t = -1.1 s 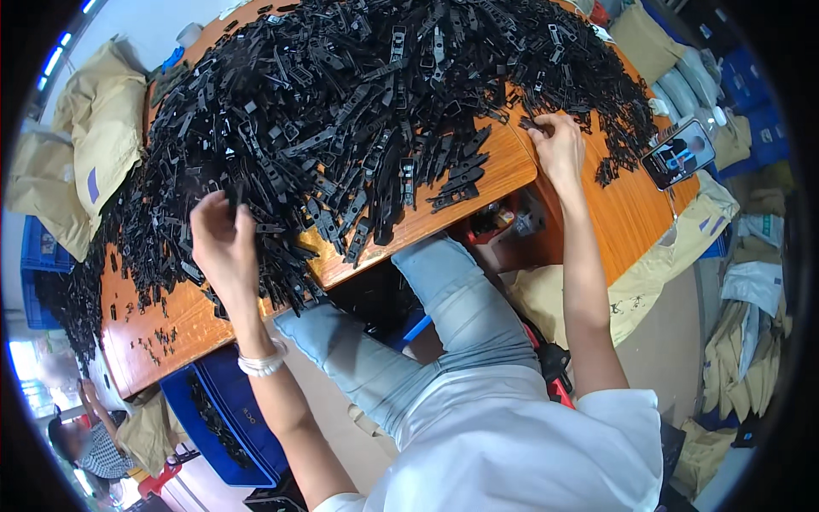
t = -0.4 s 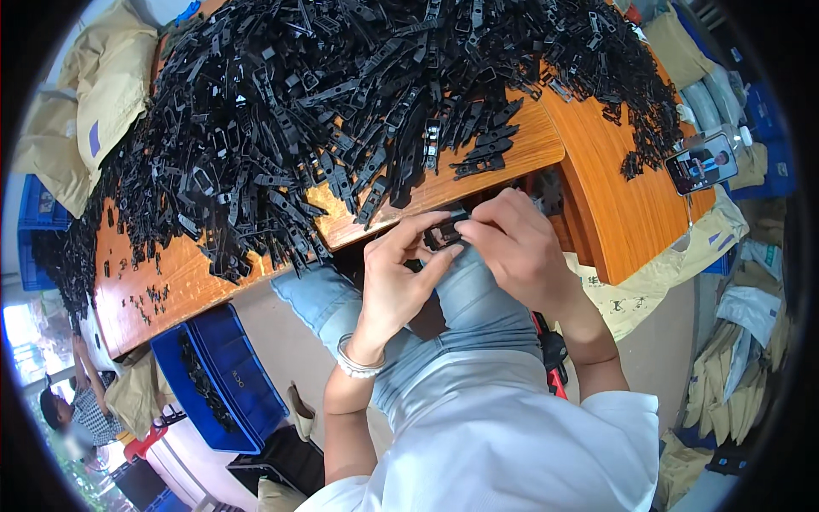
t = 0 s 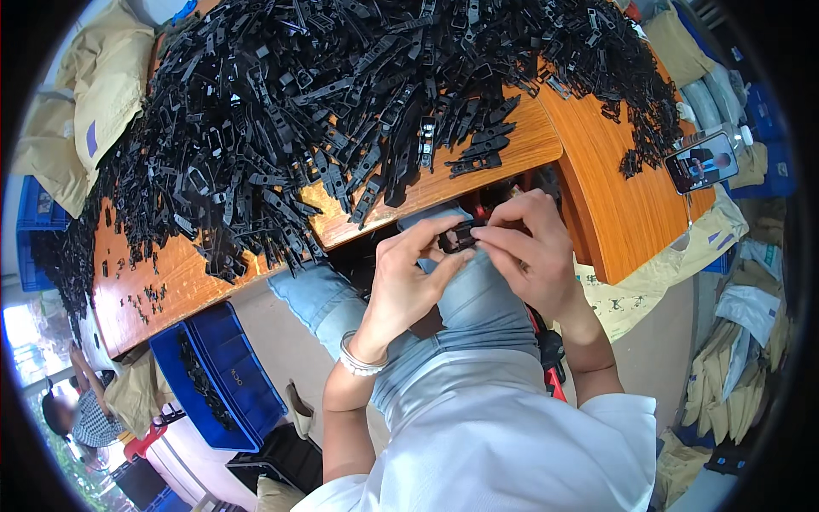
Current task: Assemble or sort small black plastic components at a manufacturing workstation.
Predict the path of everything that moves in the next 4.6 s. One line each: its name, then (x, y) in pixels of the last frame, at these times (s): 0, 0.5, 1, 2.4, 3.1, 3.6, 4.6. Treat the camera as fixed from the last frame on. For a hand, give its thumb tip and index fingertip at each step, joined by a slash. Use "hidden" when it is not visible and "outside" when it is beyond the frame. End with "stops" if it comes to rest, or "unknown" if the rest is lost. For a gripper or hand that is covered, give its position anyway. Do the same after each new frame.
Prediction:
long black plastic latch piece: (463, 233) (483, 235) (484, 236) (491, 197) (464, 211) (521, 178) (524, 174)
left hand: (462, 255)/(457, 219) (474, 255)/(474, 218) (485, 257)/(483, 222) (469, 202)/(475, 191) (483, 219)/(476, 220) (500, 158)/(487, 157) outside
right hand: (489, 247)/(482, 232) (497, 250)/(491, 238) (495, 256)/(492, 240) (530, 201)/(521, 200) (488, 230)/(496, 231) (530, 184)/(520, 178) (545, 180)/(540, 182)

